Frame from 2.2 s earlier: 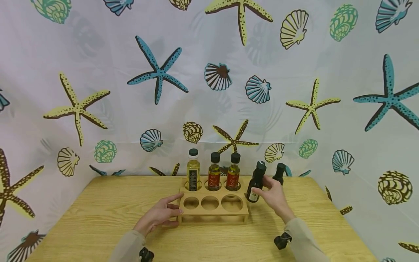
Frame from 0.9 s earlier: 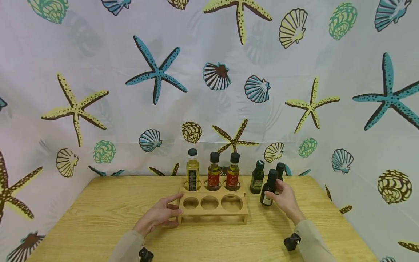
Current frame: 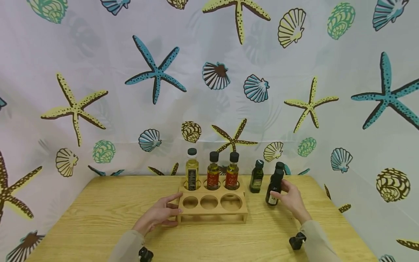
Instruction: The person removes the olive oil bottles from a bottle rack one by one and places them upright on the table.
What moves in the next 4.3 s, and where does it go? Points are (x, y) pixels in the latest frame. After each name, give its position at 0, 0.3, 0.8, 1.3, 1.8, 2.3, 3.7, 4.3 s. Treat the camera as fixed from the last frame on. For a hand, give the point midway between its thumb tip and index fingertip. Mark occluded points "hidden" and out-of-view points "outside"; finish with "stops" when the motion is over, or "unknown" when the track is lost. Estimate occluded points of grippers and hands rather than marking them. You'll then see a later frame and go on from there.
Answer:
dark olive oil bottle with white label: (274, 188) (279, 188) (285, 187) (290, 186) (293, 184) (296, 183) stops
right hand: (256, 179) (260, 178) (267, 177) (271, 177) (274, 174) stops

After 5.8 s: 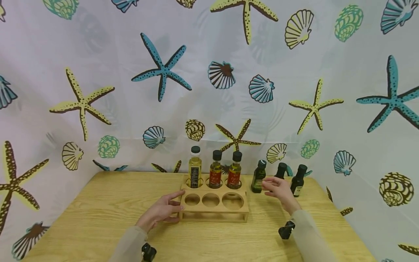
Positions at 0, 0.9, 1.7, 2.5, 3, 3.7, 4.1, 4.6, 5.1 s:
olive oil bottle with red label: (234, 172) (234, 172) (234, 172) (234, 173) (235, 172) (240, 167) (245, 166) (250, 168) (254, 171)
right hand: (247, 175) (233, 175) (226, 168) (222, 164) (223, 163) (227, 158) (232, 154) (237, 156) (241, 159)

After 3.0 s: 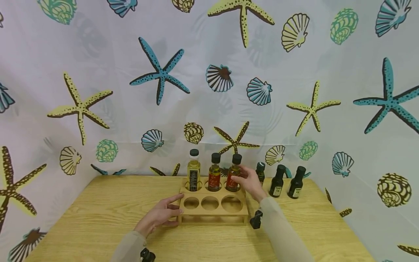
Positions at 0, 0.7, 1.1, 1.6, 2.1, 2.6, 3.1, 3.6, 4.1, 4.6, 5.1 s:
olive oil bottle with red label: (234, 175) (239, 169) (243, 168) (249, 170) (253, 173) (258, 177) (260, 182) (262, 187) stops
right hand: (221, 166) (226, 160) (230, 156) (236, 158) (240, 161) (243, 165) (245, 171) (246, 175) stops

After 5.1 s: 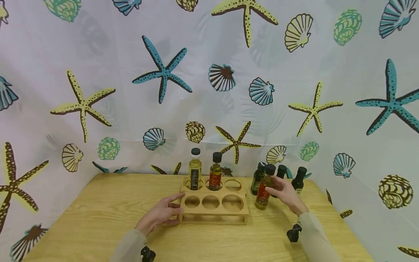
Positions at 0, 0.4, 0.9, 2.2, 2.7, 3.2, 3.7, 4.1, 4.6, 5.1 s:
right hand: (250, 176) (252, 176) (255, 175) (243, 183) (232, 184) (223, 184) (217, 181) (214, 174) (210, 168) (207, 164)

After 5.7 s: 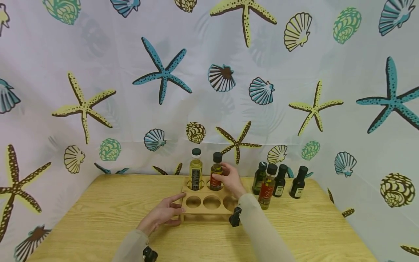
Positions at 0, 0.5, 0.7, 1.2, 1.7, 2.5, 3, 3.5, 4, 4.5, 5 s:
olive oil bottle with red label: (216, 174) (217, 174) (217, 174) (217, 171) (218, 169) (227, 169) (232, 172) (237, 177) (246, 181) (255, 182) (263, 185)
right hand: (203, 165) (203, 165) (203, 165) (205, 162) (205, 160) (217, 158) (219, 161) (224, 164) (232, 168) (240, 169) (247, 172)

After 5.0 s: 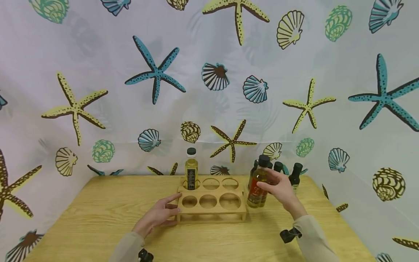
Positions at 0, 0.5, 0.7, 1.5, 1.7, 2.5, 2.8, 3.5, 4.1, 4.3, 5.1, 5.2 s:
olive oil bottle with red label: (258, 183) (267, 183) (271, 183) (283, 183) (283, 184) (284, 185) stops
right hand: (243, 170) (252, 170) (255, 170) (267, 170) (267, 170) (269, 173) (268, 174) (267, 175) (268, 175) (268, 175) (275, 171) (274, 172)

